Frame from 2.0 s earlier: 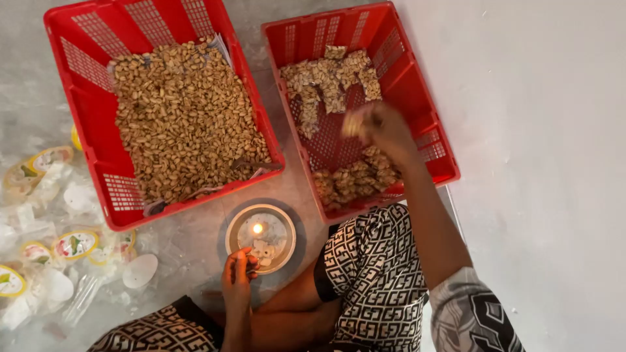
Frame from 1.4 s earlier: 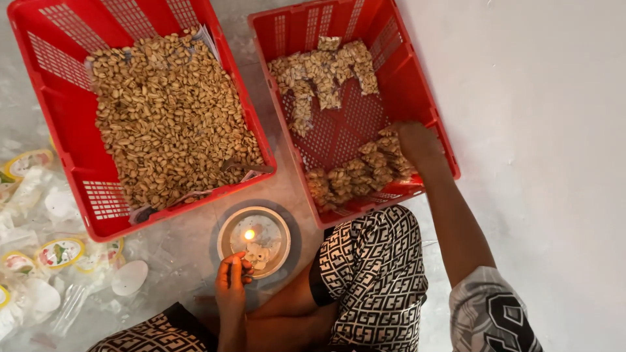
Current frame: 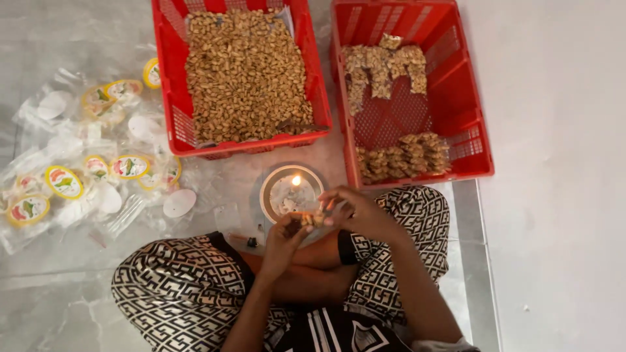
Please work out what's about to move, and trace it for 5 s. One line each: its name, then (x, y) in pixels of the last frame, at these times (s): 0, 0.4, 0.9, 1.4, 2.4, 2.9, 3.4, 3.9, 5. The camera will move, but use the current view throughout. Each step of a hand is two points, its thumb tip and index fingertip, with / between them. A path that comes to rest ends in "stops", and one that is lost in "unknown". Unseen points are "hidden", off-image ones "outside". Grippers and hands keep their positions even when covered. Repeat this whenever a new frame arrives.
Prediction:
small clear packet of peanuts: (313, 218) (304, 219) (301, 219) (300, 223) (301, 222) (299, 222) (296, 216) stops
left hand: (316, 227)/(310, 217) (303, 215)/(302, 210) (291, 208)/(295, 212) (296, 208)/(294, 213) (291, 212)/(291, 212) (293, 211)/(291, 214) (290, 209)/(291, 210) (293, 204)/(293, 209) (286, 206)/(286, 207)
right hand: (323, 222)/(320, 198) (304, 217)/(306, 210) (306, 204)/(310, 208) (296, 210)/(299, 211) (307, 209)/(304, 207) (305, 215)/(304, 214) (307, 206)/(302, 199) (299, 205)/(302, 210) (303, 197)/(302, 199)

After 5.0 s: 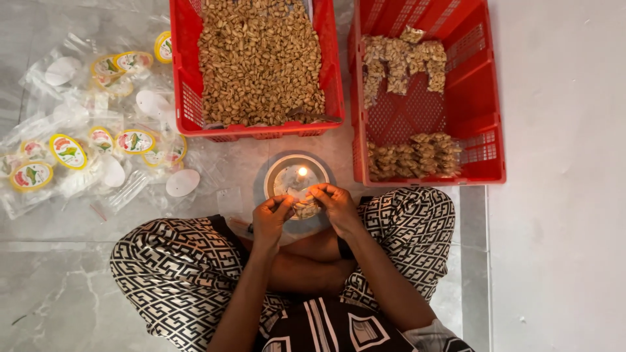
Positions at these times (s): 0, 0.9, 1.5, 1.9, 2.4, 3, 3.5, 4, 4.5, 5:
small clear packet of peanuts: (304, 206) (297, 198) (299, 196) (301, 194) (304, 193) (309, 189) (313, 187) (318, 185) (321, 188) (308, 208)
left hand: (292, 198)/(292, 198) (282, 190)/(284, 192) (284, 189)/(286, 192) (285, 187)/(287, 191) (290, 184)/(291, 187) (294, 182)/(296, 183) (300, 180)/(301, 182) (303, 177)/(306, 182) (309, 182)/(311, 184) (297, 200)/(297, 202)
right hand: (310, 190)/(309, 192) (302, 179)/(302, 182) (305, 174)/(305, 179) (306, 174)/(307, 177) (310, 174)/(311, 177) (316, 171)/(316, 172) (322, 170)/(322, 171) (326, 169)/(325, 171) (332, 172)/(331, 177) (305, 195)/(306, 197)

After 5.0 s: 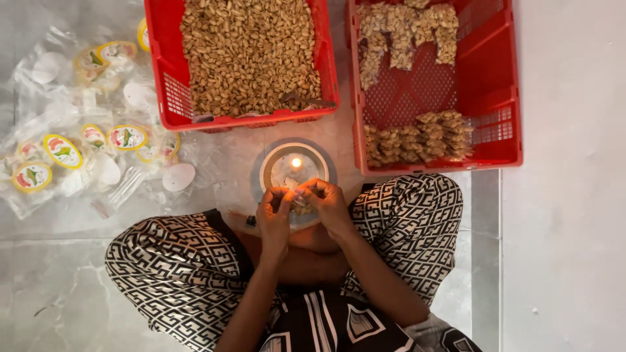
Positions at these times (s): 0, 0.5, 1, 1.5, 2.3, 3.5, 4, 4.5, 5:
small clear packet of peanuts: (301, 201) (296, 206) (281, 205) (287, 202) (290, 196) (288, 200) (288, 200) (284, 198) (280, 199)
left hand: (289, 193)/(289, 195) (288, 191)/(289, 196) (264, 192)/(267, 202) (287, 204)/(280, 204) (295, 204)/(286, 207) (282, 196)/(278, 200) (287, 195)/(279, 200) (277, 189)/(274, 197) (285, 191)/(281, 205)
right hand: (297, 187)/(298, 190) (301, 186)/(290, 191) (277, 223)/(276, 203) (292, 205)/(294, 197) (295, 196)/(298, 199) (289, 198)/(290, 199) (292, 195)/(292, 197) (283, 199)/(286, 212) (285, 199)/(287, 214)

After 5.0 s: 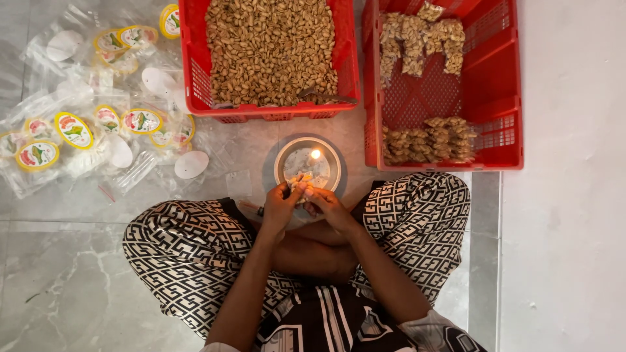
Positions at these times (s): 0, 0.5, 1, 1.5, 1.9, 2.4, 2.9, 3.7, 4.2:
left hand: (309, 179)/(303, 192) (298, 177)/(301, 184) (286, 176)/(288, 184) (304, 177)/(301, 183) (306, 180)/(303, 189) (300, 177)/(301, 186) (290, 174)/(291, 174) (317, 184)/(309, 194) (314, 187)/(306, 194)
right hand: (306, 188)/(307, 202) (303, 191)/(305, 206) (294, 205)/(294, 187) (308, 185)/(309, 188) (310, 185)/(311, 191) (305, 191)/(307, 187) (304, 195)/(305, 185) (316, 175)/(315, 183) (312, 183)/(313, 183)

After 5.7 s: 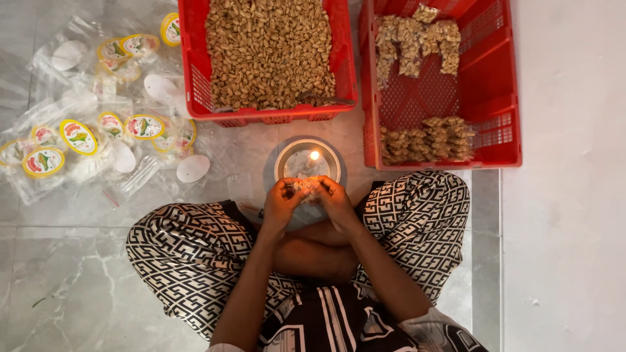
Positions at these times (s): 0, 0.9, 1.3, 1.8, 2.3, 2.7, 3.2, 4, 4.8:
small clear packet of peanuts: (306, 188) (305, 185) (306, 188) (308, 190) (355, 181) (411, 132) hidden hidden hidden
left hand: (311, 190)/(301, 183) (300, 184)/(296, 180) (303, 185)/(296, 184) (299, 184)/(299, 184) (286, 178)/(296, 179) (287, 178)/(299, 178) (289, 179)/(299, 179) (291, 183)/(297, 182) (330, 209)/(328, 196)
right hand: (312, 182)/(308, 185) (311, 187)/(312, 172) (306, 186)/(307, 186) (312, 183)/(311, 183) (364, 179)/(357, 178) (418, 130)/(417, 132) (466, 87)/(458, 81) (462, 117)/(441, 106) (347, 200)/(339, 200)

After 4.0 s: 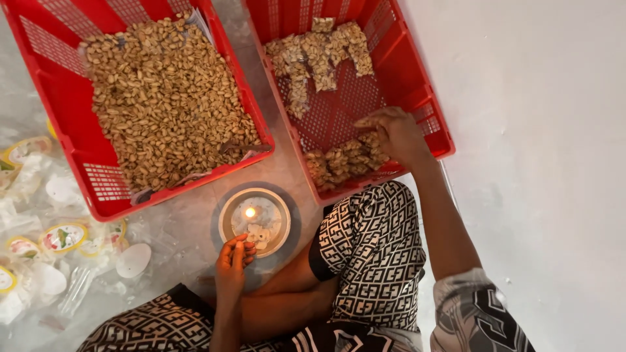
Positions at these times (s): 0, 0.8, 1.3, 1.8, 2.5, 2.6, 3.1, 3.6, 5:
small clear packet of peanuts: hidden (274, 259) (268, 261) (261, 254) (268, 260) (266, 262) (263, 262) (262, 262) (268, 257)
left hand: (238, 244)/(246, 237) (279, 264)/(275, 250) (268, 263)/(262, 252) (250, 249)/(252, 247) (260, 250)/(258, 252) (257, 250)/(256, 254) (250, 252)/(249, 250) (247, 257)/(248, 257) (254, 254)/(250, 244)
right hand: (382, 128)/(358, 123) (286, 260)/(279, 262) (262, 257)/(265, 248) (261, 244)/(264, 244) (258, 251)/(261, 247) (258, 251)/(261, 247) (262, 250)/(260, 245) (263, 249)/(263, 246) (263, 242)/(263, 247)

